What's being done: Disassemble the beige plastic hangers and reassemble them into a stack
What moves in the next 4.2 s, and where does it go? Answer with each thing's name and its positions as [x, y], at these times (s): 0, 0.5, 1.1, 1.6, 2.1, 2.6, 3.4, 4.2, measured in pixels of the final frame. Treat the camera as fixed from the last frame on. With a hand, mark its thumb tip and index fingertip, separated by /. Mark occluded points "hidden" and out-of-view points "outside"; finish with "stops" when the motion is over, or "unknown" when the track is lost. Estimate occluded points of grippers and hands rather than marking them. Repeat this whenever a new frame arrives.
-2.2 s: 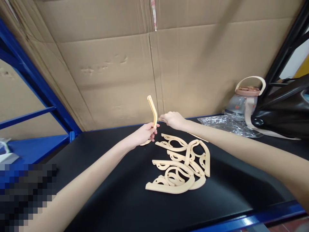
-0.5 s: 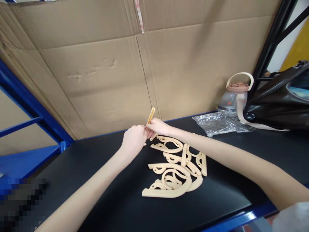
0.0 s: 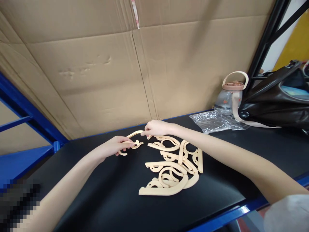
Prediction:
beige hanger arm: [153, 135] [156, 134] [157, 126] [131, 150] [131, 133] [129, 136] [122, 147] [112, 161]
small beige hanger clip: hidden [175, 129] [169, 118] [130, 130] [132, 133] [132, 135] [150, 130] [147, 130]
beige folding hanger: [167, 144] [167, 144] [167, 144] [167, 144] [167, 144] [167, 144] [167, 144] [167, 135]
left hand: [137, 144]/[135, 149] [137, 140]/[135, 138] [140, 139]/[143, 132] [133, 133]/[135, 136] [129, 135]/[128, 141] [128, 140]/[129, 144] unknown
right hand: [144, 132]/[152, 136] [175, 129]/[178, 129] [169, 117]/[169, 118] [139, 127]/[135, 125] [137, 133]/[141, 140] [134, 136]/[141, 143] [153, 129]/[150, 123] [166, 128]/[166, 127]

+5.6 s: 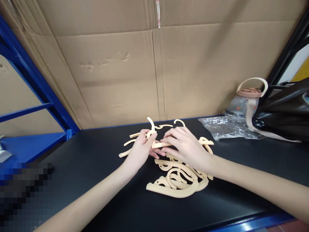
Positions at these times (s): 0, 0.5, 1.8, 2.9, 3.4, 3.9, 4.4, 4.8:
beige folding hanger: [174, 139] [187, 135] [188, 136] [195, 142] [196, 137] [187, 128] [155, 130] [149, 137]
left hand: [158, 133]/[155, 135] [162, 139]/[161, 145] [163, 146]/[157, 159] [167, 144]/[161, 157] [153, 135]/[148, 146] [141, 134]/[144, 133] [144, 115]/[160, 120] [150, 124]/[152, 122]
right hand: [165, 145]/[164, 143] [171, 143]/[171, 147] [165, 149]/[168, 144] [167, 148]/[173, 151] [168, 144]/[173, 146] [176, 135]/[171, 138] unknown

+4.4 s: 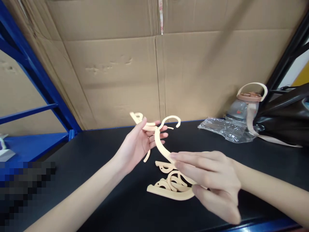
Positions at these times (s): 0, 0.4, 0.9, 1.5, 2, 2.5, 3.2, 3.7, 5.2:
beige folding hanger: [158, 132] [152, 139] [154, 162] [121, 188] [121, 194] [107, 183] [127, 156] [154, 141] [162, 151]
left hand: [147, 117]/[162, 122] [153, 126]/[154, 124] [166, 151]/[170, 137] [160, 149]/[166, 146] [154, 147]/[159, 153] [149, 132]/[150, 139] [137, 126]/[139, 126] [158, 133]/[161, 143] [153, 136]/[158, 132]

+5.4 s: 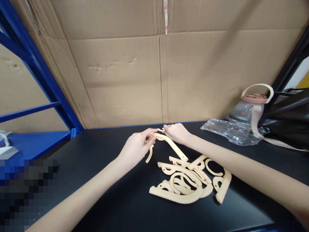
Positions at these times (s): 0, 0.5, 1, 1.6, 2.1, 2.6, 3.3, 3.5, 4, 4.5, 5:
beige folding hanger: [170, 143] [169, 148] [153, 136] [171, 140] stops
beige folding hanger: [215, 168] [215, 168] [215, 168] [215, 168] [215, 168] [218, 145] [211, 160] [205, 155] [201, 143] [200, 141] [211, 129]
left hand: [156, 137]/[158, 131] [152, 136]/[152, 125] [156, 142]/[159, 141] [149, 134]/[152, 126] [157, 145]/[166, 139] [182, 166]/[189, 162] [170, 136]/[174, 138] [165, 135]/[171, 139] [171, 138]/[169, 140] [172, 136]/[171, 141] [155, 136]/[156, 135]
right hand: [165, 131]/[166, 131] [155, 135]/[158, 135] [159, 139]/[158, 139] [162, 129]/[164, 132] [189, 151]/[182, 147] [203, 134]/[202, 137] [180, 139]/[176, 138] [180, 134]/[175, 135] [180, 136]/[177, 134] [175, 139]/[173, 140] [177, 114]/[174, 120]

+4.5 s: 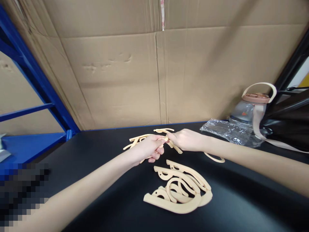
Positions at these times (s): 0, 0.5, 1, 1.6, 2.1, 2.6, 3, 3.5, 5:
beige folding hanger: [198, 146] [209, 133] [179, 128] [152, 137] [159, 141] [155, 151] [141, 156] [134, 159] [139, 148]
left hand: [169, 139]/[167, 144] [151, 138]/[153, 137] [186, 145]/[188, 147] [166, 142]/[166, 142] [165, 138]/[167, 146] [164, 144]/[159, 151] [159, 143]/[162, 147] [152, 144]/[153, 146] [150, 134]/[147, 144]
right hand: [172, 141]/[170, 142] [175, 115]/[171, 122] [149, 99]/[146, 103] [170, 128]/[164, 121] [170, 139]/[169, 138] [174, 149]/[167, 149] [165, 127]/[163, 131] [153, 133]/[142, 134] [166, 134]/[162, 133]

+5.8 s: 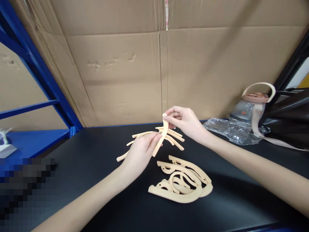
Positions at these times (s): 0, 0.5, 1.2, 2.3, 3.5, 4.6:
beige folding hanger: [163, 134] [144, 123] [159, 135] [170, 132] hidden hidden
beige folding hanger: [177, 189] [177, 189] [177, 189] [177, 189] [198, 164] [194, 168]
left hand: [163, 136]/[163, 146] [134, 116]/[135, 119] [151, 124]/[153, 124] [153, 137]/[154, 134] [167, 137]/[167, 136] [166, 146]/[166, 152]
right hand: [163, 117]/[165, 119] [167, 133]/[163, 124] [161, 138]/[157, 138] [170, 127]/[167, 123] [182, 138]/[184, 143] [168, 148]/[170, 148]

